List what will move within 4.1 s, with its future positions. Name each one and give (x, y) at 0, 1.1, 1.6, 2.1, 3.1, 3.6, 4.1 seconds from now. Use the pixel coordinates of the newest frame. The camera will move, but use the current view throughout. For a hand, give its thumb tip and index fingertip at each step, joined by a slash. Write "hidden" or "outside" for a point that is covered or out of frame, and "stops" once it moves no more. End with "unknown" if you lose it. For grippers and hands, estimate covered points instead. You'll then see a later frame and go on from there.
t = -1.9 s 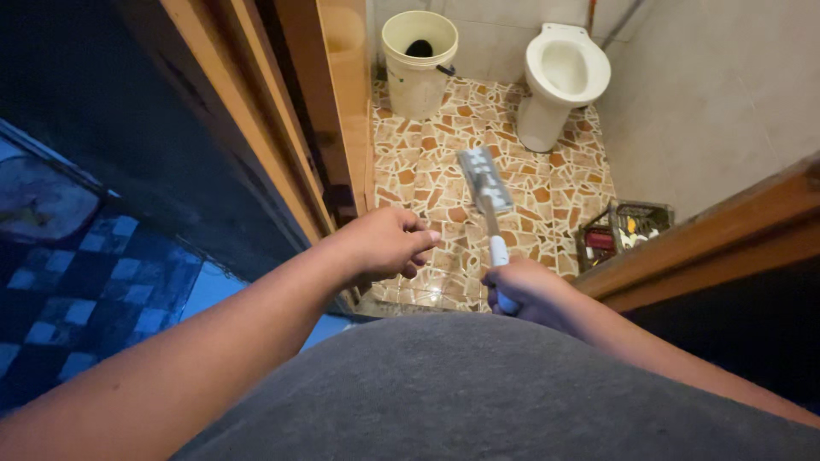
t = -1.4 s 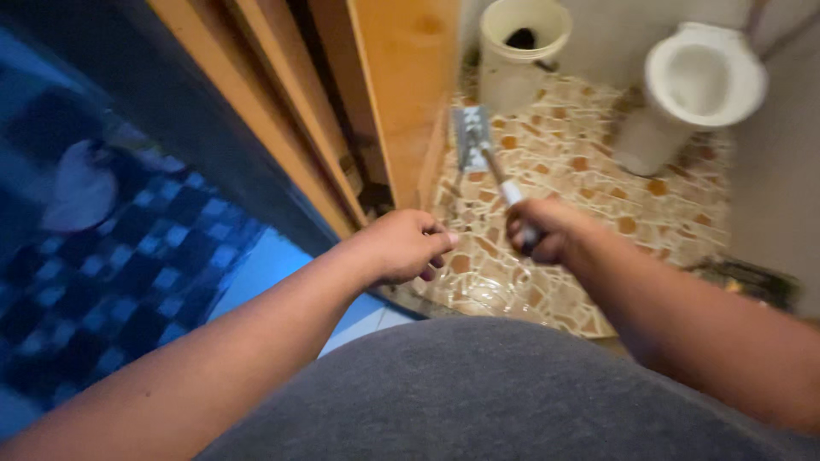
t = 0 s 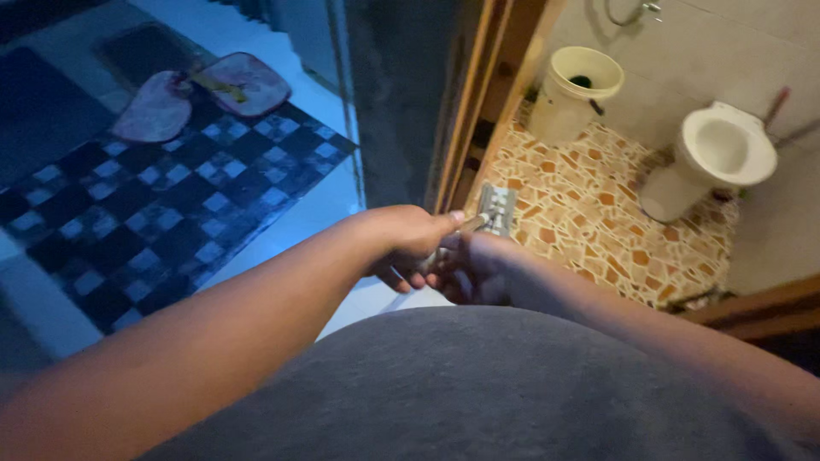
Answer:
flat mop with grey head and white grip: (491, 216) (593, 235) (582, 265) (586, 263) (561, 270) (663, 249) (655, 235)
left hand: (461, 217)/(440, 268) (507, 265)/(476, 258) (461, 255)/(432, 252) (469, 268)/(448, 286) (422, 280)/(426, 263) (567, 259)/(557, 256) (528, 232)/(525, 223)
right hand: (443, 242)/(433, 263) (503, 266)/(511, 250) (478, 269)/(484, 251) (477, 283)/(485, 267) (452, 291)/(461, 264) (589, 304)/(612, 286) (579, 293)/(579, 290)

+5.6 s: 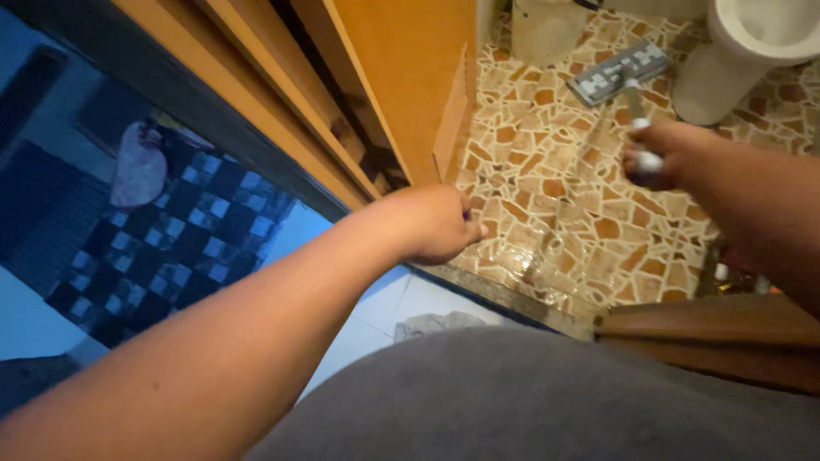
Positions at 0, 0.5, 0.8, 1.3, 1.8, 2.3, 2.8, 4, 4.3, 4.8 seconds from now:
flat mop with grey head and white grip: (629, 82) (567, 138) (532, 145) (507, 108) (537, 156) (632, 102) (667, 200) (691, 216) (646, 211) (621, 146)
left hand: (487, 233)/(465, 225) (504, 226)/(487, 221) (489, 234)/(470, 227) (453, 253)/(436, 248) (482, 258)/(471, 255) (487, 255)/(470, 255) (608, 266)/(581, 269) (539, 230)/(518, 238) (549, 237)/(528, 243) (493, 228)/(479, 236)
right hand: (635, 137)/(635, 146) (591, 256)/(597, 252) (582, 255)/(589, 243) (567, 190)/(571, 184) (611, 288)/(617, 279) (662, 177)/(661, 183) (689, 318)/(686, 325) (640, 281)/(641, 283) (603, 317)/(613, 306) (622, 223)/(621, 231)

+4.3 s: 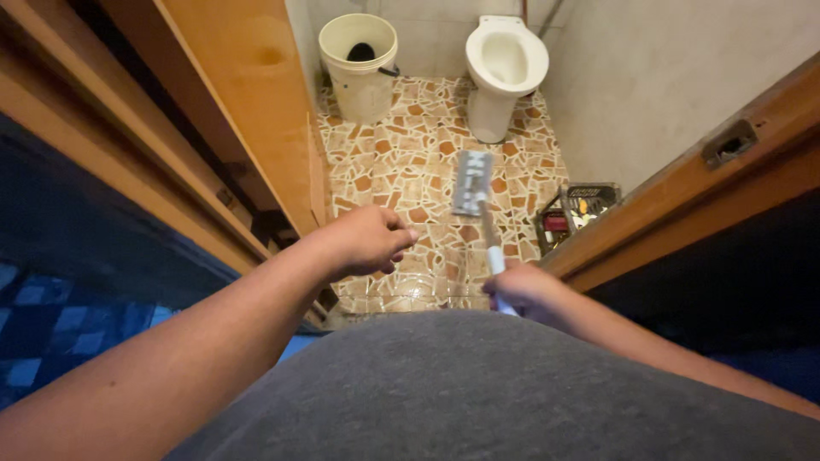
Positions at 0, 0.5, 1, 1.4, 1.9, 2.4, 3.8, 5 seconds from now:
flat mop with grey head and white grip: (479, 197) (446, 159) (448, 77) (430, 101) (439, 174) (519, 199) (405, 257) (423, 275)
left hand: (419, 235)/(407, 247) (374, 245)/(366, 258) (352, 231)/(341, 252) (378, 217)/(368, 235) (422, 235)/(414, 246) (381, 263)/(373, 277) (312, 276)/(288, 290) (274, 332)/(256, 320)
right hand: (487, 287)/(490, 277) (471, 215)/(473, 221) (463, 115)/(453, 122) (432, 160)/(431, 160) (497, 255)/(498, 259) (543, 212)/(544, 213) (288, 263)/(265, 294) (353, 291)/(359, 257)

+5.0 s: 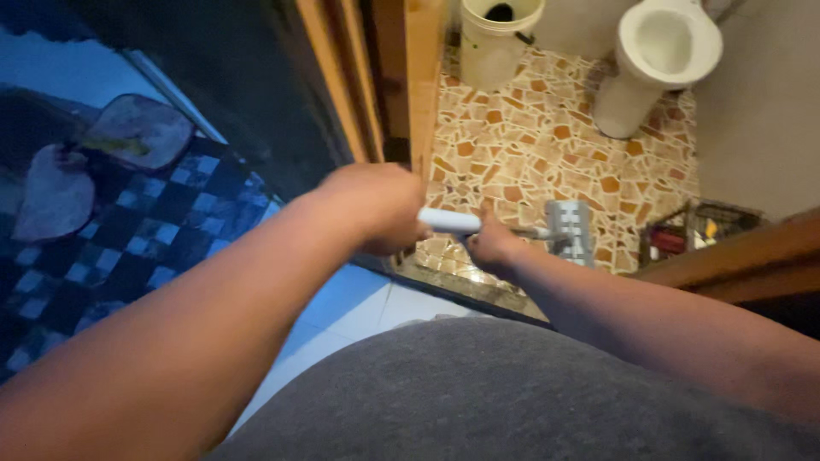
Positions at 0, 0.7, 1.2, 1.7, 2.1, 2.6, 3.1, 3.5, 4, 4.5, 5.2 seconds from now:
flat mop with grey head and white grip: (555, 234) (553, 199) (561, 204) (581, 141) (576, 142) (542, 114) (491, 214) (424, 297) (420, 312) (474, 309) (418, 309)
left hand: (422, 240)/(404, 225) (482, 218)/(456, 235) (497, 242)/(476, 265) (515, 217)/(464, 246) (507, 225)/(462, 249) (493, 233)/(453, 266) (460, 277)/(440, 302) (331, 360)/(323, 341) (249, 347)/(258, 320) (330, 358)/(330, 339) (239, 389)/(253, 376)
right hand: (460, 235)/(472, 206) (494, 246)/(515, 195) (495, 208)/(476, 217) (558, 192)/(558, 197) (558, 196)/(555, 198) (544, 135)/(542, 142) (485, 238)/(479, 245) (364, 299)/(359, 306) (345, 304)/(362, 279) (427, 299)/(430, 273) (372, 301)/(378, 283)

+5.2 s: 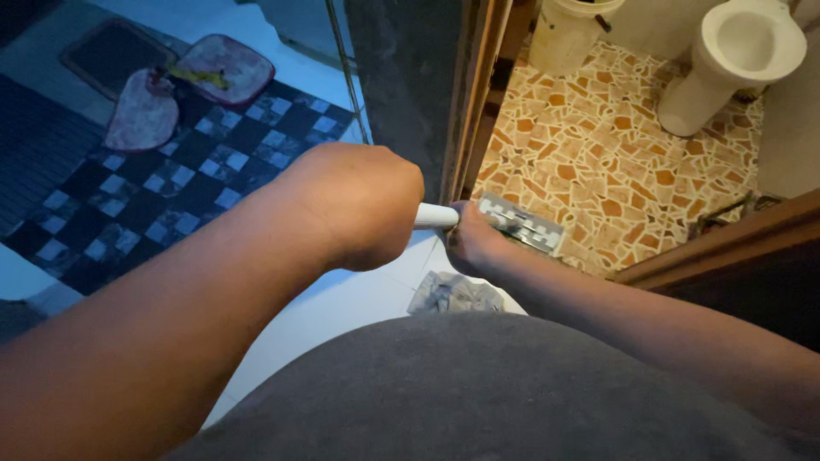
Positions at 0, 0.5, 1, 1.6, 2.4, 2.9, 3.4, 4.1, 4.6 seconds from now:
flat mop with grey head and white grip: (510, 224) (520, 192) (513, 162) (531, 131) (490, 206) (560, 221) (719, 193) (757, 172) (796, 147)
left hand: (377, 226)/(381, 226) (488, 228)/(467, 219) (502, 246)/(499, 234) (504, 189)/(498, 192) (381, 202)/(402, 187) (465, 220)/(478, 210) (687, 246)/(649, 219) (685, 191)/(644, 187) (756, 157)/(714, 163)
right hand: (444, 229)/(450, 215) (461, 224)/(472, 204) (474, 214)/(491, 187) (482, 188)/(507, 153) (438, 214)/(444, 194) (491, 230)/(500, 211) (649, 205)/(622, 209) (747, 222)/(737, 224) (773, 230)/(770, 235)

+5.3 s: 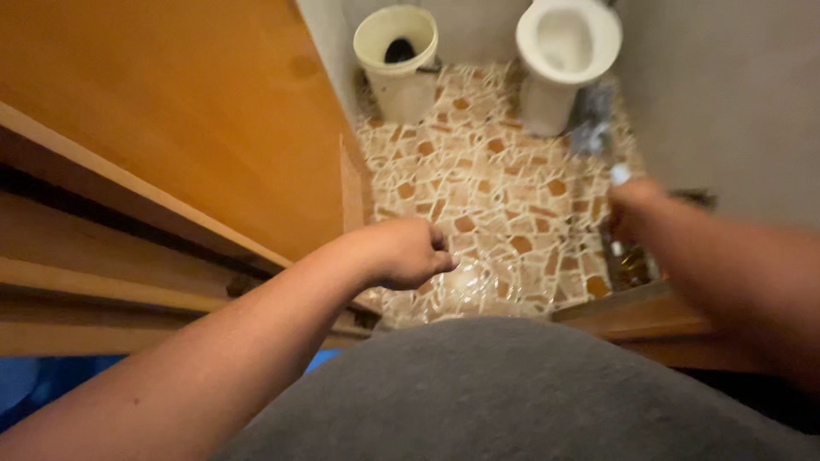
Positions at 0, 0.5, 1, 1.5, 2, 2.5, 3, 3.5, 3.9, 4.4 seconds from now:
flat mop with grey head and white grip: (598, 133) (619, 150) (588, 217) (472, 210) (491, 113) (442, 130) (451, 129) (386, 269) (365, 265) (409, 179)
left hand: (454, 267)/(440, 266) (473, 285)/(460, 288) (493, 310)/(482, 312) (445, 306)/(432, 315) (348, 316)/(349, 321) (378, 282)/(377, 287) (357, 359)/(353, 361) (334, 418)/(334, 416) (290, 433)/(296, 429) (308, 407)/(310, 404)
right hand: (584, 201)/(587, 201) (601, 227)/(605, 229) (577, 325)/(580, 326) (519, 316)/(517, 313) (530, 168)/(537, 171) (455, 206)/(462, 206) (493, 184)/(503, 177) (424, 336)/(422, 349) (377, 296)/(384, 299) (445, 207)/(447, 208)

